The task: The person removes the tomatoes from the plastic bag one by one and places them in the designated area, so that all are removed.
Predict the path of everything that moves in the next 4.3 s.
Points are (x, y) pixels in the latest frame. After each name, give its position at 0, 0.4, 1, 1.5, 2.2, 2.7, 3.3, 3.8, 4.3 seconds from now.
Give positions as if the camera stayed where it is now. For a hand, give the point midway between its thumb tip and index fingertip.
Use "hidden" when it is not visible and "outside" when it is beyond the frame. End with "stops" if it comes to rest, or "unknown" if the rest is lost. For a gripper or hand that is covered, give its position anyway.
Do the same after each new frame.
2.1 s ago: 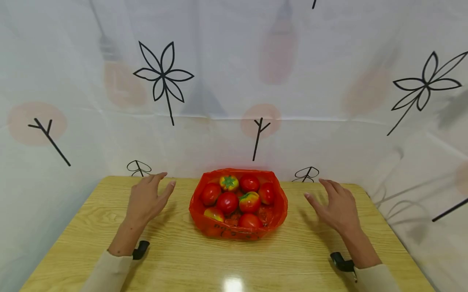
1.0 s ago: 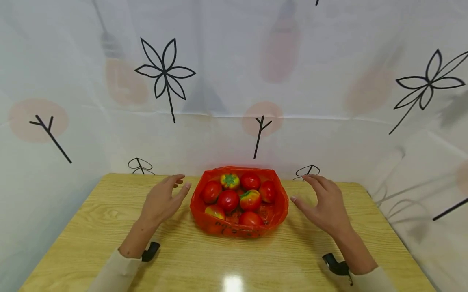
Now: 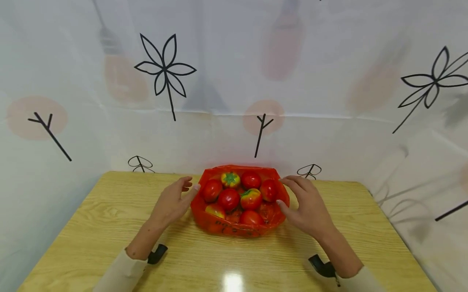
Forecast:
right hand: (287, 193) (278, 196) (264, 198) (256, 210) (253, 223) (253, 226) (253, 227) (254, 221) (259, 212)

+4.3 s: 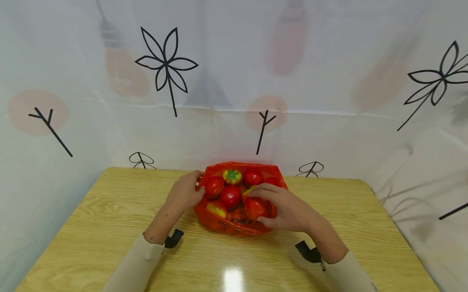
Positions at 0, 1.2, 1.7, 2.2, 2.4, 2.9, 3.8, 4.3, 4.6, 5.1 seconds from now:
red tomato: (257, 208) (275, 190) (285, 185) (294, 181) (296, 179) (301, 177) (302, 178) (302, 179) (301, 180) (299, 183)
right hand: (260, 210) (282, 192) (290, 186) (298, 181) (301, 179) (306, 176) (308, 176) (308, 179) (307, 179) (304, 182)

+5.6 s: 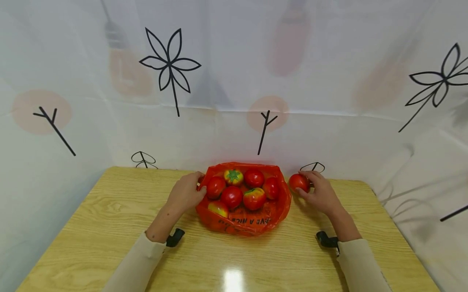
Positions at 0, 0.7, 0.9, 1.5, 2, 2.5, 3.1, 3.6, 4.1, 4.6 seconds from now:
right hand: (305, 183) (306, 181) (305, 179) (302, 178) (297, 178) (291, 181) (278, 187) (268, 193) (261, 199) (259, 201)

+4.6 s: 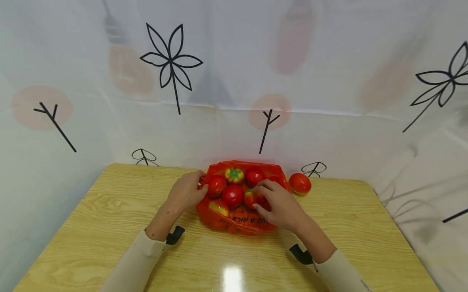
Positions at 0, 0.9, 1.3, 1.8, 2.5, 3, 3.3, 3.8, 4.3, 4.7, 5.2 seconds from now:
red tomato with yellow-green top: (254, 198) (254, 205) (254, 205) (255, 206) (256, 201) (259, 195) (262, 193) (270, 186) (282, 181) (292, 176) (301, 176)
right hand: (260, 201) (258, 208) (257, 208) (256, 210) (258, 203) (261, 196) (263, 194) (271, 187) (287, 182) (296, 177) (304, 175)

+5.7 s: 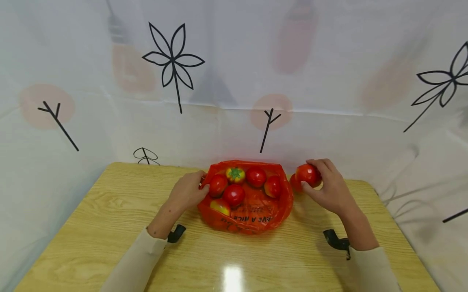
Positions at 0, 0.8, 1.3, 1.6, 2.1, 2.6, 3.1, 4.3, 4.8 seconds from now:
red tomato with yellow-green top: (309, 176) (322, 176) (326, 177) (326, 179) (327, 180) stops
right hand: (312, 174) (326, 174) (330, 174) (331, 175) (334, 176) (333, 180) (331, 181) (327, 172) (314, 172)

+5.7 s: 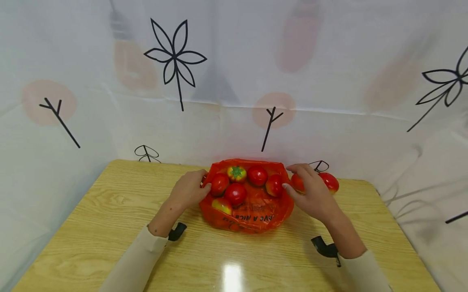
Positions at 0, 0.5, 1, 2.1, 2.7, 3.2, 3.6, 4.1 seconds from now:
right hand: (292, 179) (279, 185) (274, 189) (280, 189) (280, 192) (277, 194) (276, 193) (279, 190)

